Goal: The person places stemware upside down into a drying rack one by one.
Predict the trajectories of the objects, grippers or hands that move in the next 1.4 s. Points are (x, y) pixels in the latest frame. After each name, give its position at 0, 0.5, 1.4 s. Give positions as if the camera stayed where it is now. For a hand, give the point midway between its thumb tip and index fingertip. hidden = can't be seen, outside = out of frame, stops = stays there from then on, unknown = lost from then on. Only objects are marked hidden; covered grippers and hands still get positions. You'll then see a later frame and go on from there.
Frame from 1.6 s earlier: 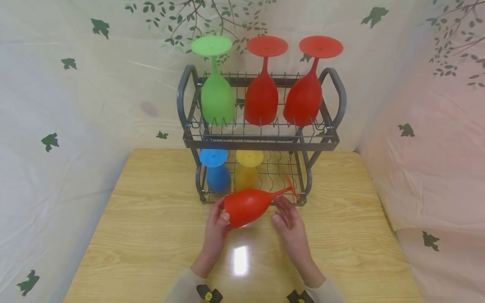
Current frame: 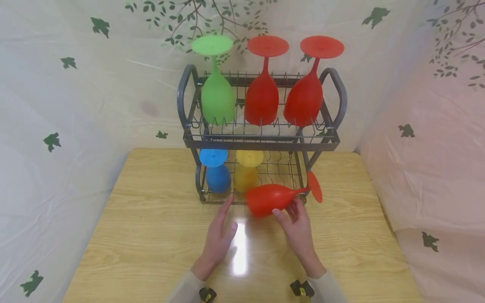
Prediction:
red plastic wine glass: (276, 199) (286, 189) (287, 181)
right hand: (280, 201) (289, 191) (288, 181)

